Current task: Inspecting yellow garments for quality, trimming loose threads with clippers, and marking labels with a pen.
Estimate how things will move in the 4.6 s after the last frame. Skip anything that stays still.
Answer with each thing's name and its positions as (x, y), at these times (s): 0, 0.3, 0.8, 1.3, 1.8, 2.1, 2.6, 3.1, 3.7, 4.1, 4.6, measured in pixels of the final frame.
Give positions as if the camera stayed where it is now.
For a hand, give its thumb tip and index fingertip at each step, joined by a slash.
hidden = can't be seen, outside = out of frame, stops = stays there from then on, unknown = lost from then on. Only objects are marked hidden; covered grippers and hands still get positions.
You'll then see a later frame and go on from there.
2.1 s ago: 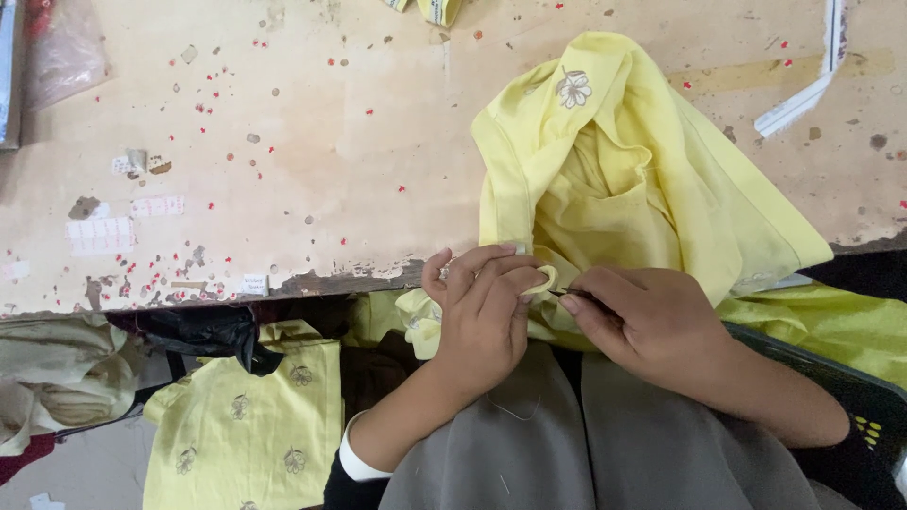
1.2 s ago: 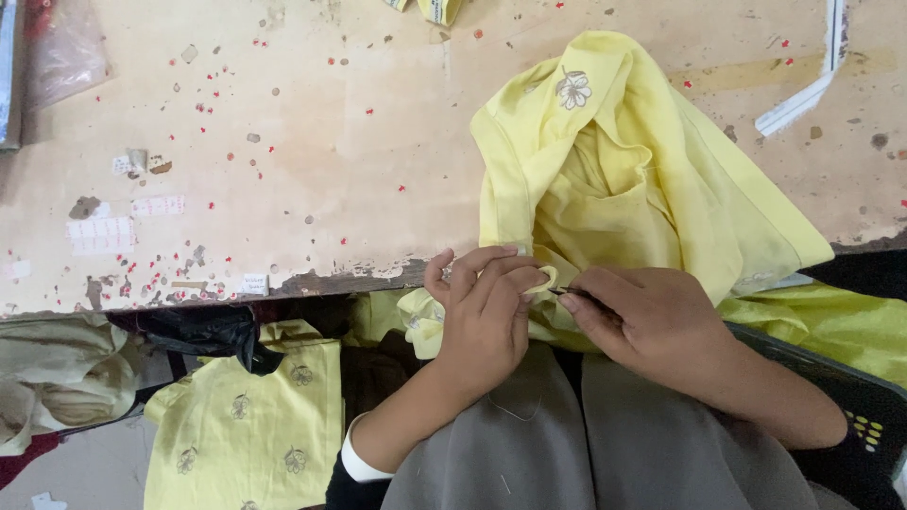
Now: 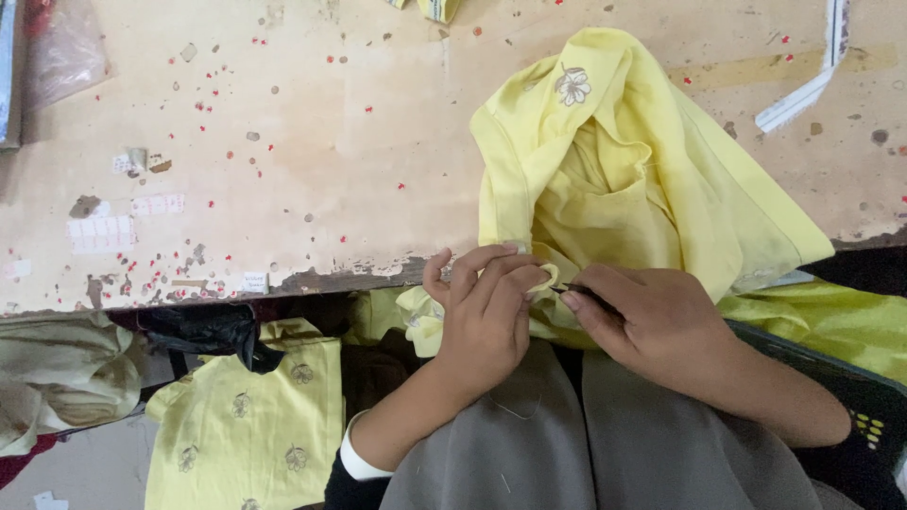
yellow embroidered garment: (624, 188) (624, 189) (623, 189) (622, 189) (606, 195) (621, 184) (621, 175) (623, 181) stops
orange thread clippers with black blades: (592, 297) (593, 294) (594, 285) (572, 261) (708, 194) (592, 245) (602, 236) (593, 271) (605, 275) stops
left hand: (530, 280)/(543, 280) (530, 280)/(546, 278) (530, 275)/(534, 270) (532, 267)/(530, 261) (522, 270)/(532, 262) (522, 264)/(533, 251) (511, 250)/(507, 232) (503, 269)/(517, 274) (516, 261)/(516, 273) (524, 261)/(519, 267) (529, 269)/(532, 287)
right hand: (574, 295)/(573, 297) (568, 279)/(569, 298) (557, 273)/(542, 255) (559, 265)/(562, 248) (668, 179)/(662, 193) (548, 252)/(560, 261) (541, 259)/(568, 239) (532, 274)/(546, 269) (549, 276)/(565, 284) (550, 271)/(565, 289) (551, 269)/(562, 273)

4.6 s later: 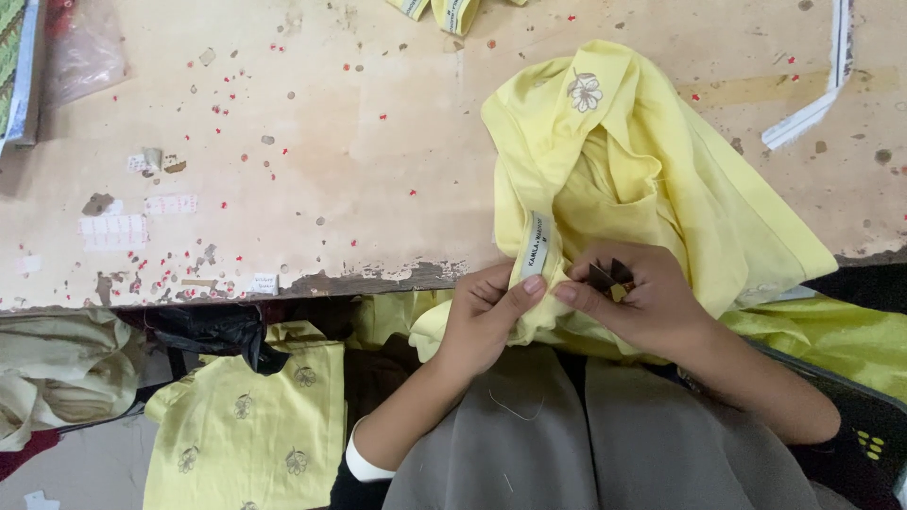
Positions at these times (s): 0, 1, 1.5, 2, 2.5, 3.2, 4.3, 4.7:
orange thread clippers with black blades: (614, 283) (599, 320) (600, 319) (599, 318) (597, 317) (600, 320) (602, 314) (604, 311)
right hand: (560, 276)/(570, 280) (580, 314)/(585, 312) (581, 312)/(587, 312) (573, 309)/(575, 317) (570, 312)/(580, 313) (578, 312)/(584, 312) (584, 308)/(586, 309) (574, 304)/(578, 314)

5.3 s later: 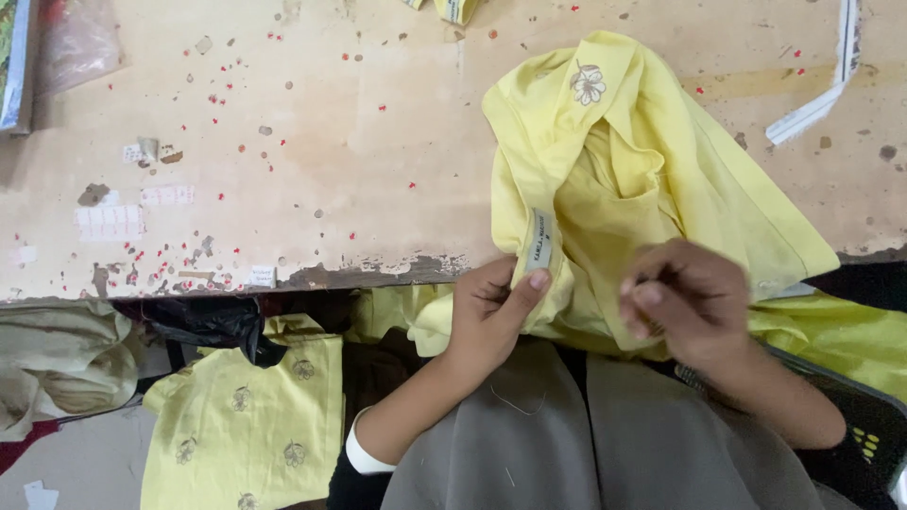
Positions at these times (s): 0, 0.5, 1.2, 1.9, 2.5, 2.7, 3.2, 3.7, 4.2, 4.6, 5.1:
orange thread clippers with black blades: (660, 300) (608, 306) (614, 284) (602, 288) (619, 289) (617, 291) (624, 296) (614, 306) (609, 298) (607, 298) (599, 290)
left hand: (540, 272)/(500, 309) (537, 268)/(539, 295) (528, 270)/(544, 273) (548, 284)/(555, 289) (530, 270)/(537, 305) (562, 285)/(559, 298) (528, 271)/(530, 301) (540, 277)/(539, 302) (539, 277)/(540, 298) (548, 279)/(542, 303) (540, 275)/(533, 302)
right hand: (638, 281)/(626, 296) (575, 291)/(565, 287) (565, 274)/(592, 298) (555, 287)/(576, 313) (572, 276)/(590, 297) (568, 282)/(586, 308) (569, 290)/(589, 300) (588, 294)/(594, 306) (582, 290)/(588, 299) (586, 295)/(594, 300) (574, 286)/(583, 294)

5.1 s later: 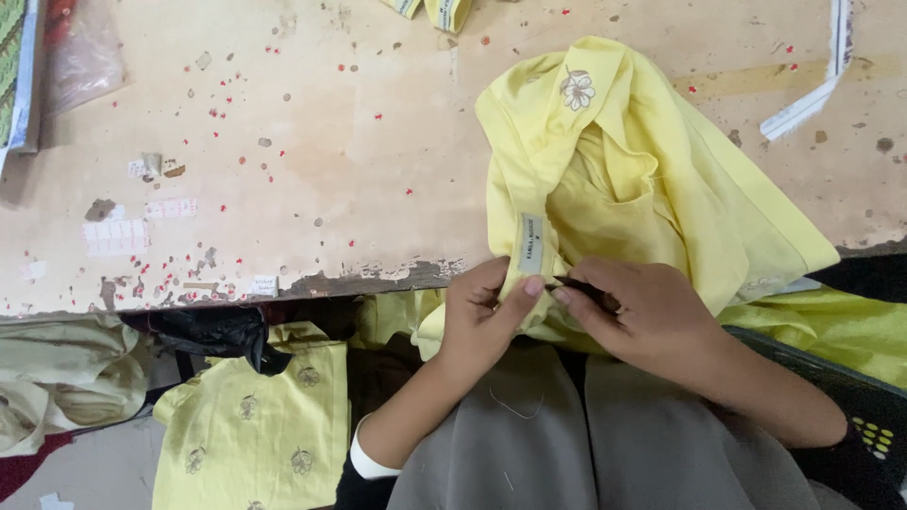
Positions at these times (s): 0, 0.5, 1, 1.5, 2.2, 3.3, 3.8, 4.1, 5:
yellow embroidered garment: (625, 193) (622, 192) (622, 192) (622, 191) (627, 166) (610, 197) (611, 204) (611, 204) (617, 195)
orange thread clippers with black blades: (590, 292) (601, 289) (592, 293) (592, 292) (607, 228) (645, 255) (667, 241) (661, 245) (646, 261)
left hand: (531, 278)/(526, 305) (521, 275)/(519, 304) (525, 278)/(528, 302) (522, 275)/(521, 303) (525, 270)/(530, 304) (565, 311)/(549, 319) (522, 295)/(500, 313) (503, 280)/(508, 288) (534, 304)/(483, 311)
right hand: (565, 288)/(575, 295) (576, 284)/(582, 295) (567, 289)/(574, 300) (566, 289)/(572, 291) (553, 252)/(559, 196) (599, 262)/(606, 240) (626, 241)/(638, 218) (614, 241)/(623, 219) (591, 265)/(604, 234)

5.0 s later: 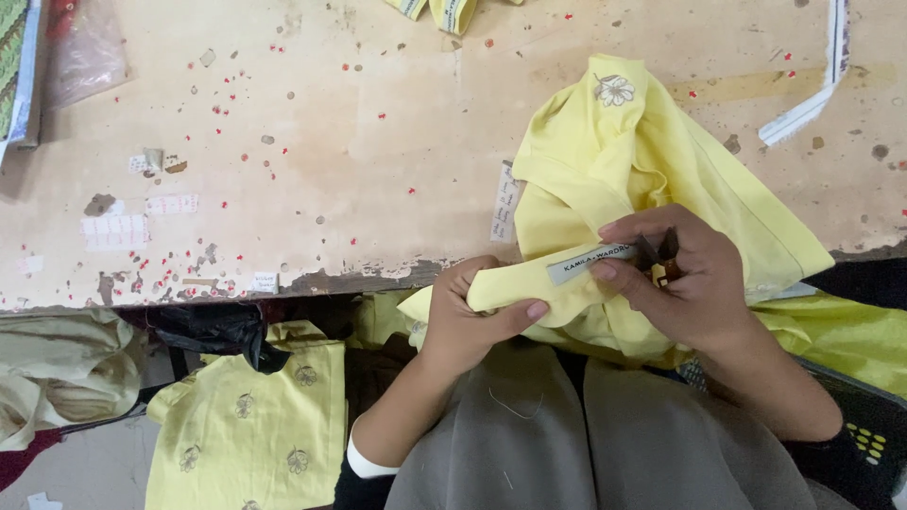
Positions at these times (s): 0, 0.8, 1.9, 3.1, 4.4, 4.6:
yellow embroidered garment: (624, 198) (602, 249) (607, 184) stops
orange thread clippers with black blades: (655, 264) outside stops
white tape roll with red core: (364, 462) hidden (400, 309) (565, 102) (569, 104) (553, 72)
left hand: (542, 304)/(491, 310) (440, 264)/(428, 260) outside (553, 86)/(550, 141) (551, 123)/(582, 128) (553, 119)/(566, 126)
right hand: (598, 267)/(613, 236) (567, 165)/(604, 93) (442, 280)/(435, 141) (578, 48)/(571, 87) (601, 37)/(583, 76) (574, 45)/(573, 7)

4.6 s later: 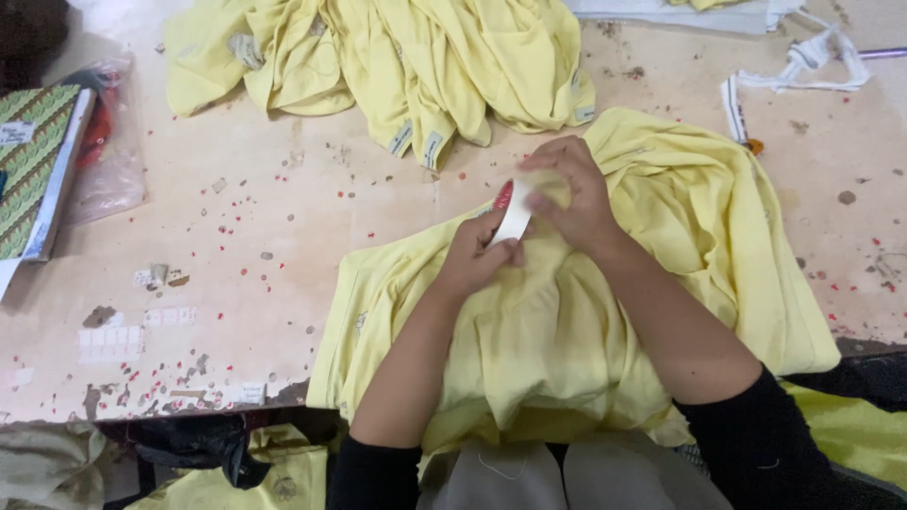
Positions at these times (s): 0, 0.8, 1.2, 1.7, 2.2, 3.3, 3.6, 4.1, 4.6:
white tape roll with red core: (510, 213) (489, 212) (492, 222) (492, 228) (469, 202) (313, 312) (378, 333) (394, 340) (371, 328)
small piece of white tape: hidden hidden hidden hidden (498, 208) (545, 113) (517, 201) (501, 171) (486, 143)
left hand: (514, 246)/(525, 251) (507, 231)/(506, 250) (504, 237)/(505, 255) (516, 248)/(514, 252) (490, 222)/(487, 238) (319, 177)/(238, 147) (435, 216)/(430, 202) (469, 269)/(452, 230) (449, 247)/(442, 241)
right hand: (523, 199)/(522, 168) (501, 192)/(505, 187) (507, 190)/(512, 198) (517, 194)/(520, 205) (503, 212)/(519, 209) (544, 169)/(561, 117) (520, 199)/(526, 190) (518, 241)/(518, 169) (503, 220)/(506, 144)

